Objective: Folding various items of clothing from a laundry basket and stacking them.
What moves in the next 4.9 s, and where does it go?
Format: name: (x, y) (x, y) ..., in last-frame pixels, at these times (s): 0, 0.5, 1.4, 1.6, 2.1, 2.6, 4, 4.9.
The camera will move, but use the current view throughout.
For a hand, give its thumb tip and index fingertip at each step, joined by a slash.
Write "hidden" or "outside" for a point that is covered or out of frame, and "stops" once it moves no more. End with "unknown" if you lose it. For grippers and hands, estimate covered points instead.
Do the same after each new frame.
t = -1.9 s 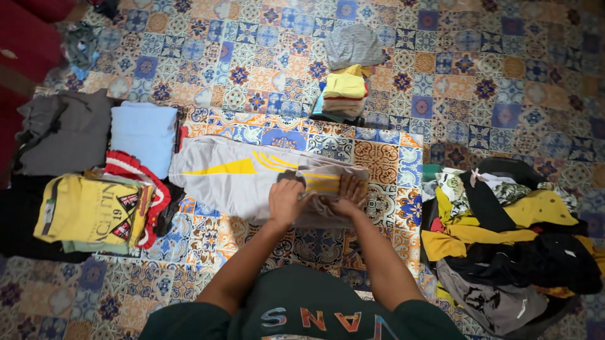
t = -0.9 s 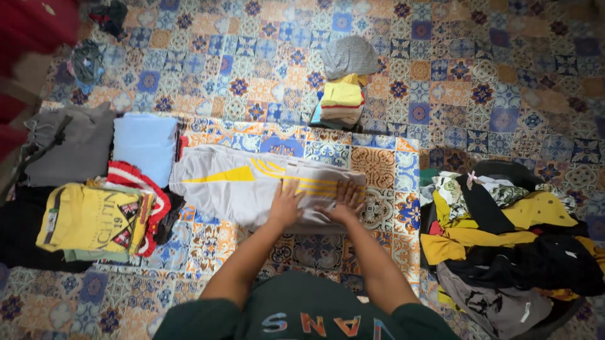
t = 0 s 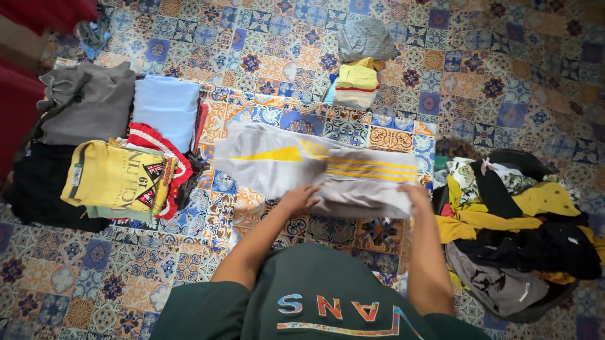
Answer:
light grey track pants with yellow stripes: (317, 172) (335, 176) (304, 163) (305, 158) (313, 156) (311, 162) (161, 103) (109, 96)
left hand: (319, 201)/(319, 187) (302, 168)/(303, 165) (302, 174)/(294, 144) (302, 173)/(296, 144) (299, 167)/(291, 142) (284, 163)/(256, 164) (127, 94)/(133, 90) (85, 103)/(38, 108)
right hand: (397, 187)/(400, 182) (382, 164)/(405, 141) (305, 183)/(328, 154) (303, 180)/(327, 152) (309, 179)/(331, 153) (338, 161)/(356, 151) (220, 98)/(222, 80) (156, 99)/(161, 90)

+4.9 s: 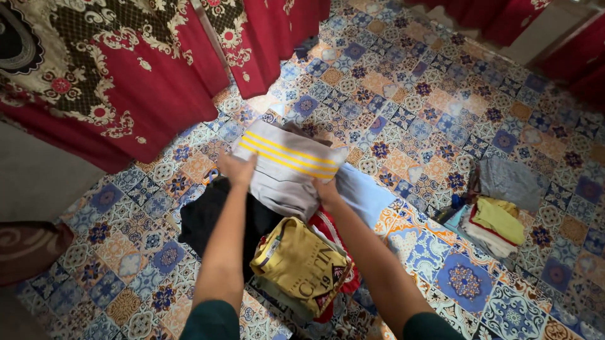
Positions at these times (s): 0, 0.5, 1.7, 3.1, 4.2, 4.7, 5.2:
light grey track pants with yellow stripes: (286, 168) (275, 162) (265, 163) stops
left hand: (255, 155)/(220, 146) (291, 184)/(274, 151) (373, 323)/(375, 292) outside outside outside outside
right hand: (311, 177)/(317, 168) (302, 191)/(318, 179) (375, 322)/(397, 305) outside outside outside outside

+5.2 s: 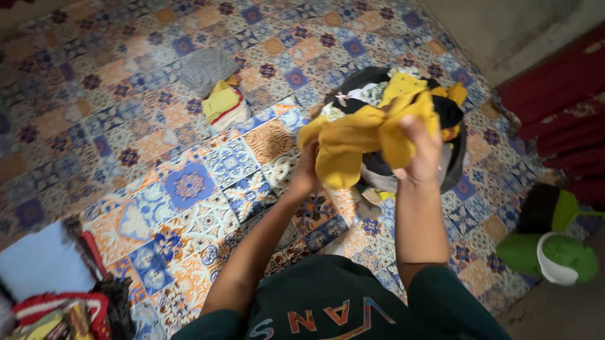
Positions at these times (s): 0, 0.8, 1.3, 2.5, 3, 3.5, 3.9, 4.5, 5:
mustard yellow pants: (364, 137) (171, 172) (226, 206) (225, 218) (220, 215) (125, 157) (103, 152) (132, 160) (176, 160)
left hand: (336, 165)/(326, 138) (122, 227)/(104, 217) (244, 271)/(235, 268) (176, 213)/(154, 219) (185, 185)/(196, 191) (80, 157)/(61, 148) (58, 170)/(2, 170) (85, 171)/(24, 188) (87, 196)/(78, 197)
right hand: (409, 118)/(401, 101) (261, 127)/(261, 116) (305, 186)/(309, 188) (213, 181)/(213, 159) (180, 191)/(177, 184) (181, 185)/(180, 176) (180, 202)/(166, 196) (201, 197)/(199, 187) (252, 149)/(242, 143)

